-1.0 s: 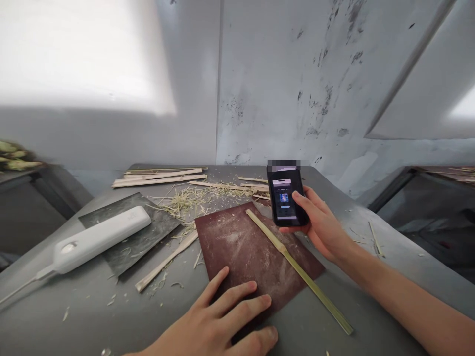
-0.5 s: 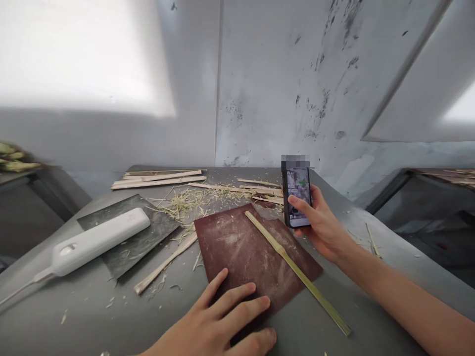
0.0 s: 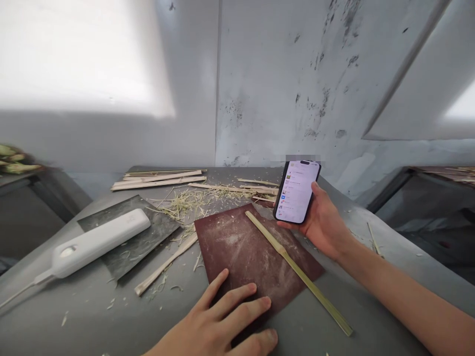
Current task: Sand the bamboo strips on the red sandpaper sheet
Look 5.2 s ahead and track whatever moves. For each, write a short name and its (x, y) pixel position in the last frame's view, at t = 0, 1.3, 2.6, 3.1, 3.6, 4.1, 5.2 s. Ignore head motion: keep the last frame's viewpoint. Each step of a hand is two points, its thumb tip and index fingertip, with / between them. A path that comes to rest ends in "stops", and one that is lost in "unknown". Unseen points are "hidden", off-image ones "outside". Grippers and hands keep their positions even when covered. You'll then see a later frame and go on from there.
black smartphone: (297, 192) (298, 190) (288, 188) (288, 192) (294, 195) (290, 194) (323, 181)
right hand: (306, 183)/(289, 182) (309, 182)/(289, 180) (286, 210)/(288, 181) (289, 198)/(289, 183) (287, 196)/(290, 189) (290, 193)/(290, 188) (346, 172)/(310, 167)

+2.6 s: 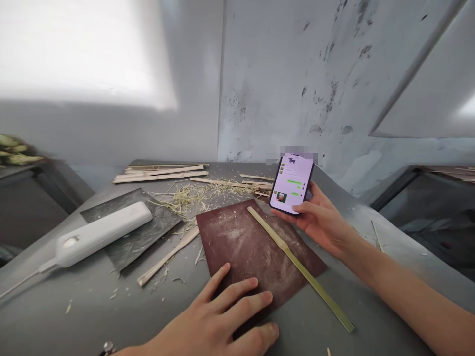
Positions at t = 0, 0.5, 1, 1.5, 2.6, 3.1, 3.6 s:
black smartphone: (292, 184) (291, 188) (298, 191) (293, 190) (329, 177) (350, 173) (332, 189)
left hand: (256, 354)/(273, 330) (256, 353)/(273, 330) (252, 351)/(273, 329) (255, 354)/(275, 328) (252, 348)/(273, 330) outside/(274, 334) outside/(277, 339)
right hand: (290, 206)/(292, 177) (293, 194)/(293, 179) (291, 192)/(294, 185) (294, 190)/(293, 184) (353, 169)/(315, 163) (367, 162)/(338, 168) (341, 186)/(344, 183)

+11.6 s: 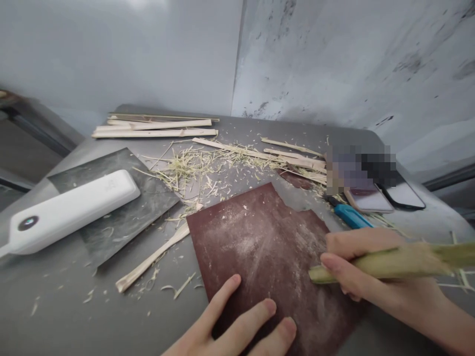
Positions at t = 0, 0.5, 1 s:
green bamboo strip: (401, 263) (397, 241) (389, 253)
right hand: (320, 241)/(353, 280) (320, 236)/(349, 270) (313, 246)/(336, 278)

